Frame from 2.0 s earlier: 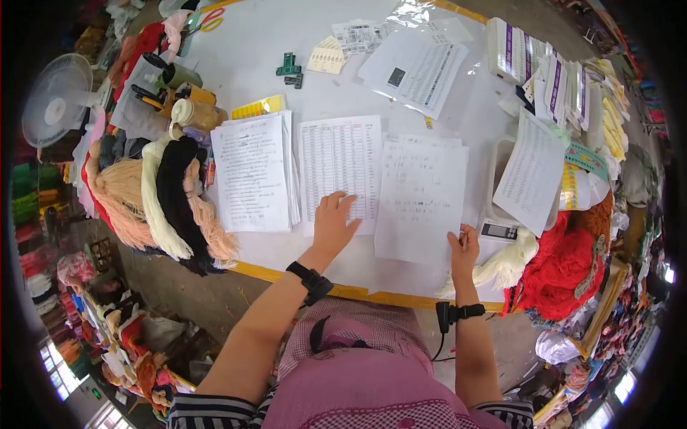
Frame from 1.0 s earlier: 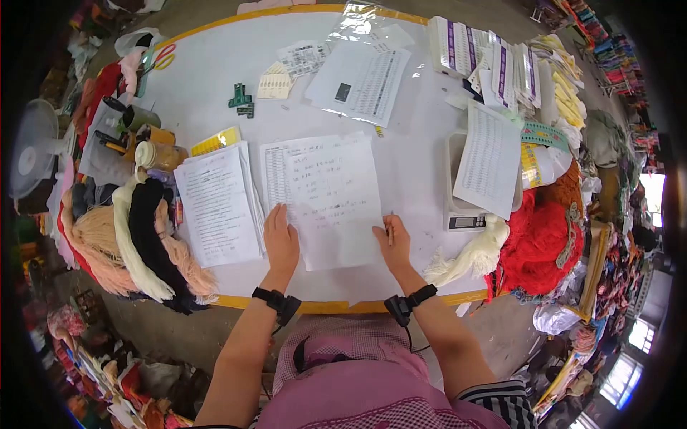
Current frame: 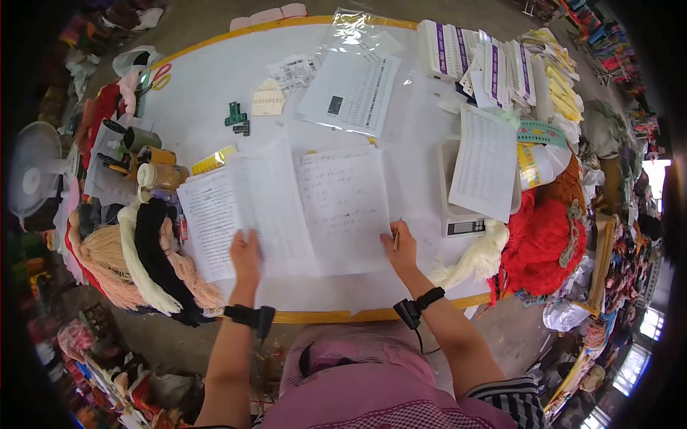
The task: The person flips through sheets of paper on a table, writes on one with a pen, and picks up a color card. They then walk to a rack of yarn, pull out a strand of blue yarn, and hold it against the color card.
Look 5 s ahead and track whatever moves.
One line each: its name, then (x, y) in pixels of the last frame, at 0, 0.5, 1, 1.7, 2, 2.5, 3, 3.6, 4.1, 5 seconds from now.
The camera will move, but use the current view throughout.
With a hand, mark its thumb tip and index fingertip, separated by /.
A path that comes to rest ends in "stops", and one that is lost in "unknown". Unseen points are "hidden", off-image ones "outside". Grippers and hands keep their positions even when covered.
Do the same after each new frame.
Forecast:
printed table sheet: (270, 209) (337, 225) (304, 204) stops
handwritten paper sheets: (345, 210) (334, 161) (314, 147) stops
thin tan pen: (396, 238) (387, 242) (389, 229) (392, 208) (368, 169) stops
green binder clip: (242, 129) (242, 129) (239, 123) (309, 197) stops
printed list with taped corner: (484, 162) (484, 162) (484, 162) (484, 162) (484, 162) (466, 158) (466, 166) (386, 221) (362, 225) (365, 218)
left hand: (252, 230)/(254, 230) (300, 231)/(293, 229) (248, 139)/(247, 120) (305, 208)/(308, 199) (300, 215)/(303, 202) (313, 238)/(318, 227) (334, 239)/(339, 232) (356, 224)/(357, 218) (341, 225)/(335, 230) (343, 220)/(337, 230)
right hand: (382, 236)/(393, 231) (372, 236)/(380, 229) (393, 243)/(402, 238) (398, 206)/(395, 189) (454, 183)/(459, 172) (493, 184)/(502, 184) (492, 180)/(497, 174) (426, 230)/(431, 230) (481, 127)/(483, 128) (489, 93)/(492, 97)

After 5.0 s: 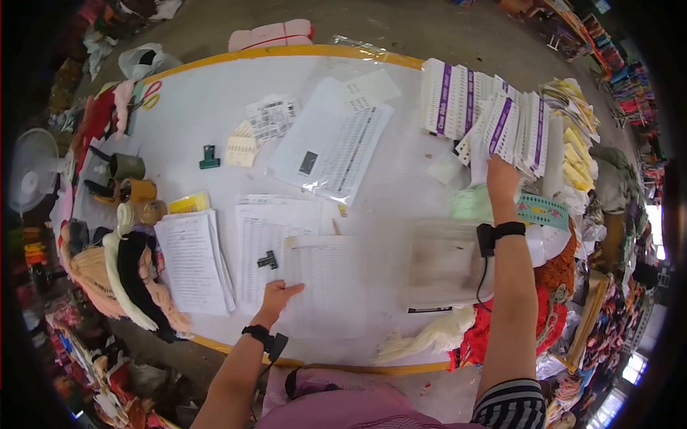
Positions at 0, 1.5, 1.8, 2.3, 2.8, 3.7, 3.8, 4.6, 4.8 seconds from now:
printed list with taped corner: (325, 285) (284, 310) (326, 328) (439, 397) (512, 421) (560, 389) (571, 378) (615, 304) (625, 280)
purple and white color card: (500, 125) (483, 376) (418, 423) outside outside (553, 410) (563, 406) (620, 322) (632, 296)
left hand: (302, 286)/(296, 294) (255, 321)/(253, 317) (292, 337)/(295, 331) (414, 419)/(420, 410) outside (564, 388)/(566, 385) (571, 382)/(573, 378) (618, 311)/(620, 305) (630, 284)/(630, 279)
right hand: (490, 161)/(493, 165) (503, 391)/(517, 382) (466, 421)/(473, 414) outside/(514, 423) outside (555, 408)/(558, 405) (561, 408)/(566, 405) (624, 324)/(627, 320) (635, 298)/(636, 295)

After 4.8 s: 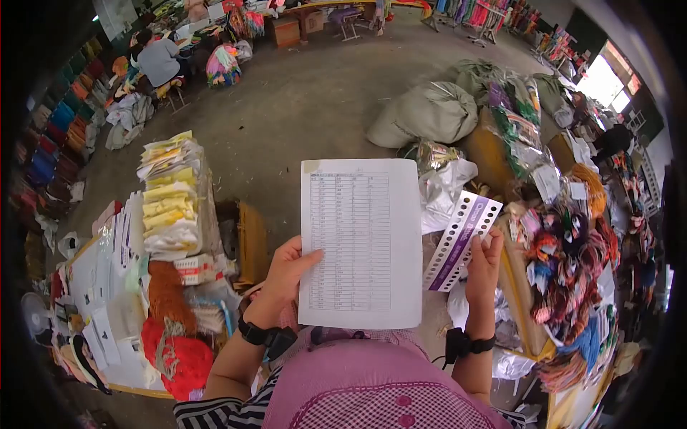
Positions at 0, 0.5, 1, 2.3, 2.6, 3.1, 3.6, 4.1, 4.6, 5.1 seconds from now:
printed list with taped corner: (361, 243) (353, 96) (347, 28) outside outside outside outside outside outside outside
purple and white color card: (462, 242) (414, 110) (383, 31) hidden (447, 1) (466, 1) (480, 7) (481, 5) stops
left hand: (320, 253)/(325, 241) (330, 86)/(331, 82) (330, 22)/(331, 21) outside outside outside outside outside outside outside
right hand: (473, 240)/(478, 230) (418, 103)/(418, 98) (385, 25)/(383, 27) outside (446, 1)/(446, 0) (467, 1)/(468, 1) (482, 7)/(482, 8) (482, 5)/(482, 5) stops

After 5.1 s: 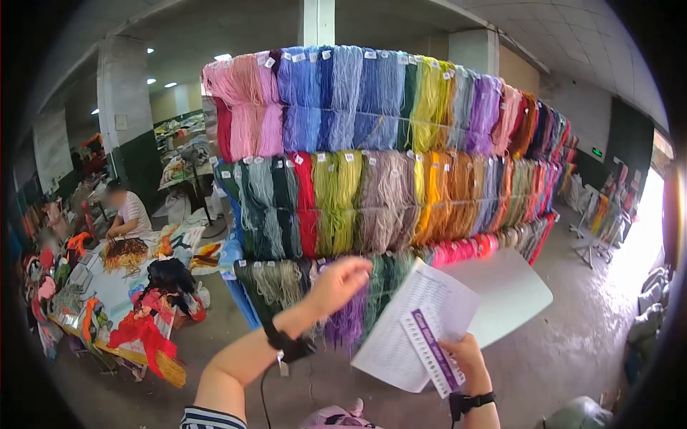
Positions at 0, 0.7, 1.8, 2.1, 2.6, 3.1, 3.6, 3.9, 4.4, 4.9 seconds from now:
printed list with taped corner: (414, 325) (437, 220) (482, 228) (484, 218) stops
purple and white color card: (433, 351) (476, 310) (482, 295) (483, 292) hidden hidden hidden hidden hidden hidden
blue yarn strand: hidden hidden (324, 92) (323, 85) (356, 169) (376, 171) (383, 177) (381, 174) (380, 176) (370, 171)
left hand: (365, 277)/(370, 267) (325, 82)/(314, 80) (324, 82)/(323, 89) (333, 83)/(330, 88) (365, 180)/(362, 182) (362, 188)/(365, 188) (371, 156)/(380, 160) (371, 155)/(381, 160) (378, 159)/(382, 165) (374, 177)/(379, 184)
right hand: (440, 343)/(441, 335) (482, 306)/(481, 304) (486, 302)/(505, 289) (486, 304)/(504, 288) (467, 270)/(467, 264) (382, 165)/(373, 167) (386, 168)/(378, 169) (385, 168)/(378, 170) (384, 170)/(377, 173) (393, 172)/(389, 171)

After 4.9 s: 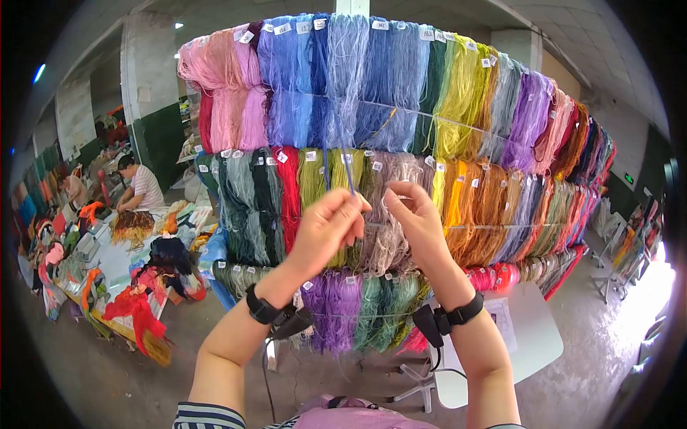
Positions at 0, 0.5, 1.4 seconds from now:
blue yarn strand: (352, 191) (496, 261) (557, 400)
left hand: (356, 201)/(365, 211) (412, 284)/(409, 282) (461, 339)/(450, 340)
right hand: (393, 192)/(389, 187) (510, 280)/(508, 286) unknown

